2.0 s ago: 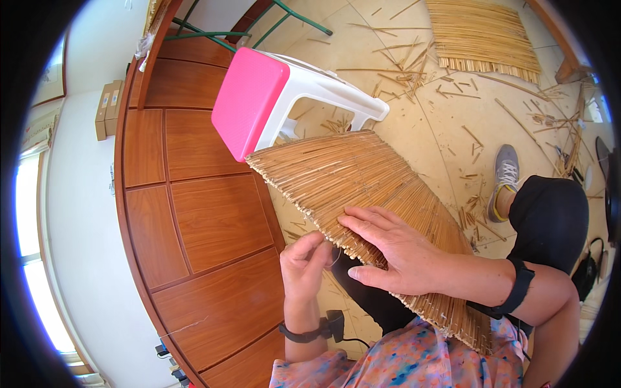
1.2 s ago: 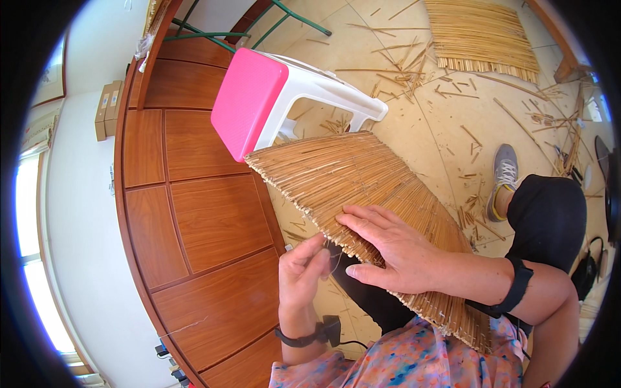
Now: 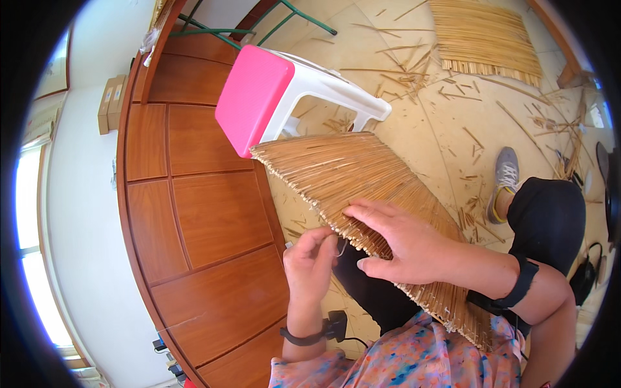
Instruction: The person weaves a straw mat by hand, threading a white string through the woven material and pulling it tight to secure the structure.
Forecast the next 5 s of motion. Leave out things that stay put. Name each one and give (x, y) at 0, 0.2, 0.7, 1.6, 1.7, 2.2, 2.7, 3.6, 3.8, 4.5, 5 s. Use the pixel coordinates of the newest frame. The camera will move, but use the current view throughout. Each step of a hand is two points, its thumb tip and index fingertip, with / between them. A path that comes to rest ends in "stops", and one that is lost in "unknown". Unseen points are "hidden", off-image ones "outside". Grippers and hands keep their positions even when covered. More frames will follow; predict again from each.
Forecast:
large square woven straw mat: (376, 200) (376, 200) (377, 200) (373, 197) (372, 195) (352, 191) (338, 178) (345, 213) (409, 276) outside (177, 346)
needle with white string: (339, 241) (333, 244) (340, 239) (363, 175) hidden hidden hidden hidden hidden outside (371, 344)
left hand: (328, 237)/(330, 238) (325, 248)/(328, 246) (329, 238)/(329, 237) (343, 240)/(324, 224) (372, 255)/(358, 233) (428, 246)/(418, 225) (417, 265)/(412, 244) (408, 265)/(397, 233) (434, 324)/(423, 278) unknown
right hand: (362, 264)/(352, 209) (363, 264)/(352, 208) (364, 262)/(354, 208) (380, 233)/(367, 184) (380, 228)/(367, 182) (360, 240)/(349, 173) (346, 221)/(335, 169) (333, 253)/(321, 201) (359, 281)/(336, 209) unknown

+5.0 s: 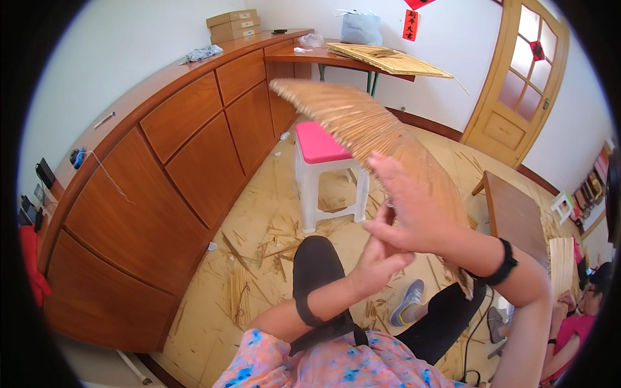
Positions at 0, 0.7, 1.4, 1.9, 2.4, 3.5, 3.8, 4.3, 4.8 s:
large square woven straw mat: (400, 160) (359, 190) (389, 199) (375, 193) (343, 202) (351, 211) (361, 210) (369, 203) (365, 211)
needle with white string: (403, 238) (360, 249) hidden hidden hidden hidden (380, 255) (390, 257) (400, 236)
left hand: (415, 261)/(405, 200) (362, 260)/(360, 235) (308, 208)/(309, 208) (288, 204)/(285, 204) (293, 291)/(301, 289) (326, 281)/(330, 276) (373, 258)/(380, 251) (382, 256)/(387, 254) (399, 234)/(399, 234)
right hand: (374, 224)/(378, 161) (368, 275)/(370, 270) (403, 253)/(397, 249) (398, 257)/(394, 248) (403, 225)/(396, 217) (375, 262)/(367, 267) (381, 261)/(374, 271) (383, 263)/(381, 273) (390, 261)/(384, 269)

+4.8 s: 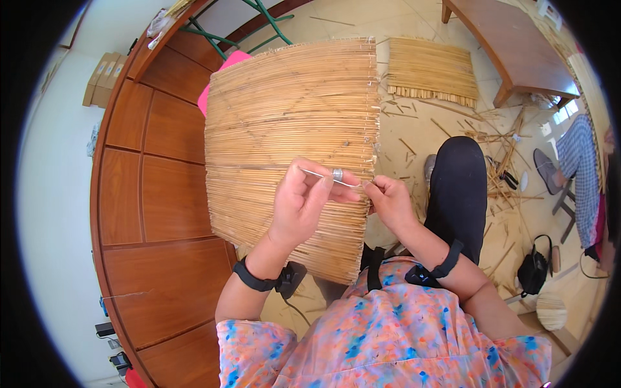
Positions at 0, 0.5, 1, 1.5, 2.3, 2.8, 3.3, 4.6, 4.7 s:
large square woven straw mat: (296, 145) (293, 146) (289, 150) (296, 173) (321, 143) (415, 156) (411, 169) (353, 153) (352, 153)
needle with white string: (328, 178) (336, 187) (278, 152) (297, 140) (222, 219) (306, 337) (327, 208) (340, 158) (331, 156)
left hand: (325, 177)/(326, 175) (330, 178)/(331, 174) (277, 179)/(293, 171) (285, 155)/(305, 158) (250, 250)/(277, 257) (314, 352)/(358, 341) (328, 216)/(342, 218) (338, 161)/(344, 157) (329, 160)/(337, 156)
right hand: (364, 182)/(364, 194) (361, 185)/(365, 197) (353, 186)/(361, 194) (361, 181)/(367, 191) (461, 188)/(455, 203) (576, 213)/(559, 230) (478, 161)/(483, 173) (382, 171)/(383, 165) (384, 170)/(385, 163)

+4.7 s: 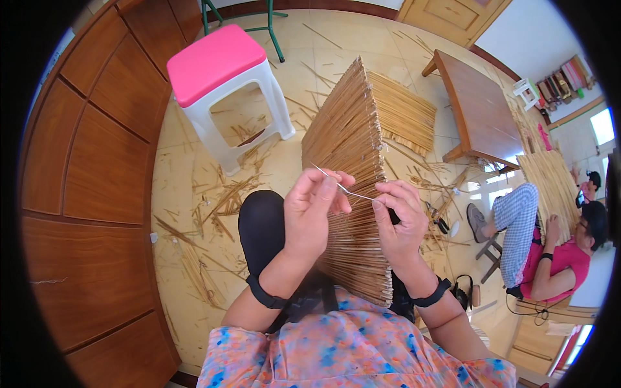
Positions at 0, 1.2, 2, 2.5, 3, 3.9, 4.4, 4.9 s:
large square woven straw mat: (347, 179) (343, 175) (342, 172) (341, 173) (340, 173) (327, 177) (319, 177) (313, 172)
needle with white string: (330, 178) (354, 185) (367, 192) (366, 192) (365, 192) (323, 195) (272, 212) (265, 214)
left hand: (335, 182)/(342, 180) (341, 198)/(338, 193) (349, 207)/(353, 199) (348, 208)/(353, 199) (347, 208)/(352, 199) (307, 202)/(314, 196) (260, 213)/(271, 204) (258, 217)/(266, 210)
right hand: (376, 204)/(380, 198) (389, 193)/(390, 196) (390, 194)/(391, 200) (389, 194)/(389, 199) (388, 194)/(388, 198) (354, 207)/(346, 197) (316, 224)/(313, 207) (313, 230)/(311, 208)

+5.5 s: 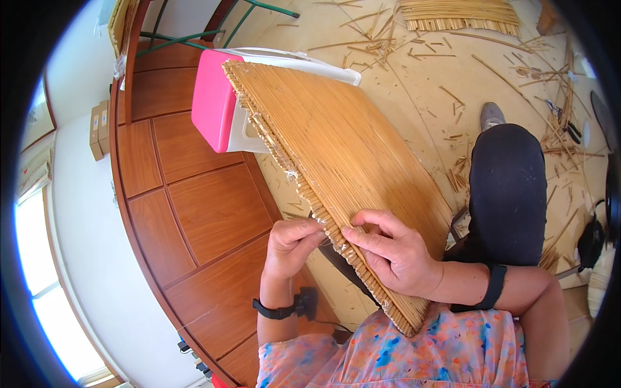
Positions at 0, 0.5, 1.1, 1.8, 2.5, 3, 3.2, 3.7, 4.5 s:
large square woven straw mat: (344, 173) (346, 174) (345, 174) (346, 185) (272, 222) (250, 196) (264, 180) (308, 166) (317, 156)
needle with white string: (325, 231) (320, 231) (321, 227) hidden hidden hidden hidden hidden (372, 263)
left hand: (321, 235)/(324, 230) (317, 236)/(319, 231) (320, 230)/(324, 233) (287, 194)/(293, 195) (201, 254)/(199, 240) (255, 257)/(258, 252) (290, 244)/(293, 236) (392, 282)/(398, 272) (366, 266)/(362, 263)
right hand: (366, 246)/(347, 231) (364, 244)/(345, 227) (366, 249)/(345, 232) (368, 246)/(350, 232) (351, 309)/(327, 305) (388, 307)/(372, 307) (385, 260)/(380, 240) (396, 206)/(405, 206) (398, 201)/(403, 202)

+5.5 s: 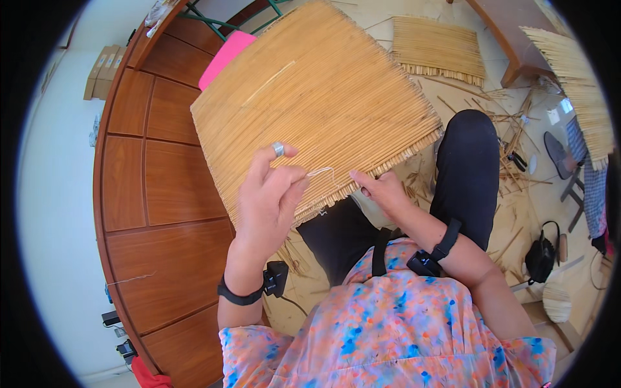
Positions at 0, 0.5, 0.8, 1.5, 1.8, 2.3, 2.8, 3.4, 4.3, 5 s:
large square woven straw mat: (310, 112) (312, 118) (313, 117) (316, 117) (316, 117) (317, 117) (319, 116) (355, 115) (373, 140) (330, 140)
needle with white string: (316, 173) (325, 192) (330, 188) (331, 186) (331, 186) (333, 185) (341, 181) (390, 130) (330, 107) (279, 130)
left hand: (300, 174)/(301, 174) (313, 199)/(318, 195) (316, 197)/(324, 190) (318, 196)/(323, 193) (319, 194)/(326, 188) (319, 193)/(322, 192) (326, 185)/(323, 186) (378, 122)/(384, 118) (324, 107)/(332, 105) (273, 136)/(276, 131)
right hand: (352, 178)/(352, 174) (354, 177)/(355, 170) (354, 177)/(353, 173) (353, 177)/(354, 179) (354, 177)/(354, 180) (353, 177)/(354, 179) (355, 176)/(355, 178) (432, 102)/(422, 106) (348, 70)/(356, 79) (305, 120)/(300, 109)

